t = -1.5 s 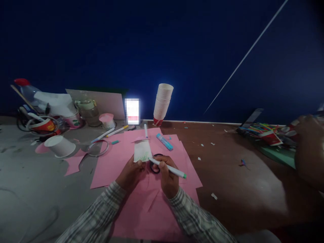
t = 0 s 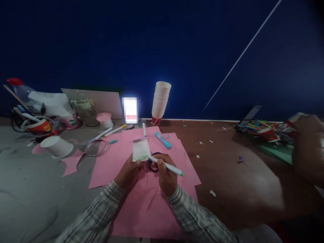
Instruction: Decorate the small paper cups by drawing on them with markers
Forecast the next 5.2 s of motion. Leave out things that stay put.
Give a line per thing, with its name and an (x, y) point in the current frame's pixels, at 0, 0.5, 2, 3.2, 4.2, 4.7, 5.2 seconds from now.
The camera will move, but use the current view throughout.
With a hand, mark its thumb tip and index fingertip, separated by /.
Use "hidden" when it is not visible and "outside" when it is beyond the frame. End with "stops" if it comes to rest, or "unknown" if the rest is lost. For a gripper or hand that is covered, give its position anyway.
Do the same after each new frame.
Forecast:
left hand: (143, 159)/(144, 159) (142, 160)/(143, 159) (139, 156)/(143, 157) (145, 161)/(144, 153) (147, 164)/(146, 156) stops
right hand: (160, 158)/(153, 160) (160, 157)/(153, 159) (155, 158)/(153, 149) (157, 161)/(154, 151) (157, 161)/(151, 162) stops

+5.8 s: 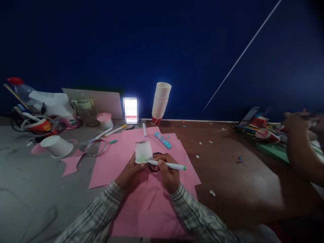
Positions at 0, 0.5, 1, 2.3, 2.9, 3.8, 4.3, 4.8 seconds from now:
white paper cup with pink top and green drawing: (143, 152) (144, 152) (143, 152) (143, 152) (143, 152) (144, 148) (142, 149) (135, 145)
white marker with green end: (168, 165) (169, 164) (171, 162) (173, 161) (167, 162) (163, 164) (162, 165) (162, 133)
left hand: (148, 163)/(146, 157) (146, 163)/(147, 156) (146, 164)/(147, 158) (148, 164)/(147, 158) (142, 163)/(143, 163) (140, 157)/(143, 156) (144, 158)/(142, 157) (137, 155)/(134, 155)
right hand: (160, 158)/(154, 161) (162, 157)/(156, 161) (164, 155)/(158, 159) (168, 153)/(161, 156) (160, 155)/(159, 146) (156, 158)/(154, 149) (153, 159)/(151, 151) (154, 129)/(153, 125)

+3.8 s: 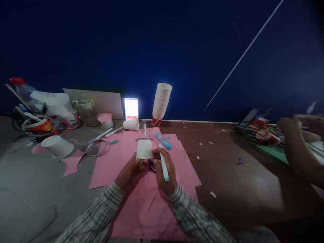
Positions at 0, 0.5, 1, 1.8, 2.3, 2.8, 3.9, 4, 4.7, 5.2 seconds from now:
white paper cup with pink top and green drawing: (145, 148) (143, 149) (135, 146) (122, 144) (128, 145) (128, 145) (140, 150) stops
white marker with green end: (164, 165) (162, 166) (162, 133) (139, 115) (175, 66) (185, 108) (163, 162) stops
plain white paper cup: (131, 125) (131, 125) (131, 125) (132, 113) (168, 74) (164, 85) stops
left hand: (140, 157)/(144, 156) (144, 159)/(143, 158) (137, 156)/(134, 156) (127, 151)/(123, 151) (132, 153)/(128, 156) (131, 153)/(129, 155) (142, 160)/(138, 157) stops
right hand: (156, 159)/(154, 149) (154, 160)/(152, 152) (155, 130)/(153, 126) (137, 120)/(134, 112) (172, 77)/(166, 70) (176, 100)/(171, 97) (156, 157)/(150, 158) (157, 156)/(150, 158) (155, 157)/(150, 159) (158, 155)/(152, 159)

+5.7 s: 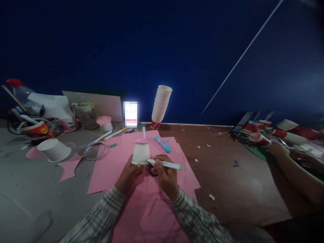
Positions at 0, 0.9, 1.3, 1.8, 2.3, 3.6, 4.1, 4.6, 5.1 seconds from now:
white marker with green end: (165, 164) (167, 163) (167, 167) (160, 169) (156, 172) (166, 168) stops
left hand: (144, 163)/(142, 160) (143, 163)/(140, 162) (142, 163)/(139, 163) (139, 163)/(140, 169) (142, 163)/(142, 160) stops
right hand: (157, 159)/(151, 161) (160, 157)/(154, 160) (160, 158)/(157, 151) (152, 165)/(151, 152) (150, 168)/(146, 155) (161, 162)/(154, 161) (160, 162)/(154, 161) (161, 161)/(155, 161) (158, 163)/(153, 163)

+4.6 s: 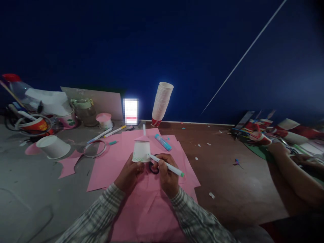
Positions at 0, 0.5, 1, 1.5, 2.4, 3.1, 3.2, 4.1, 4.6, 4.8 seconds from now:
right hand: (161, 159)/(155, 159) (159, 161)/(153, 161) (161, 160)/(155, 160) (158, 163)/(153, 161) (157, 163)/(152, 161) (156, 164)/(152, 164) (158, 162)/(153, 162) (159, 159)/(155, 160) stops

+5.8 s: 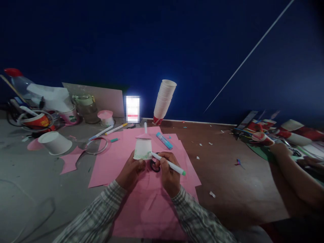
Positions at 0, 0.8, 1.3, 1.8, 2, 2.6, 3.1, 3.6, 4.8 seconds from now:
right hand: (162, 157)/(157, 158) (162, 159)/(156, 158) (161, 159)/(156, 159) (160, 161)/(154, 160) (161, 159)/(156, 159) (161, 161)/(154, 161) (165, 156)/(162, 148) (160, 159)/(159, 149) (164, 162)/(153, 160)

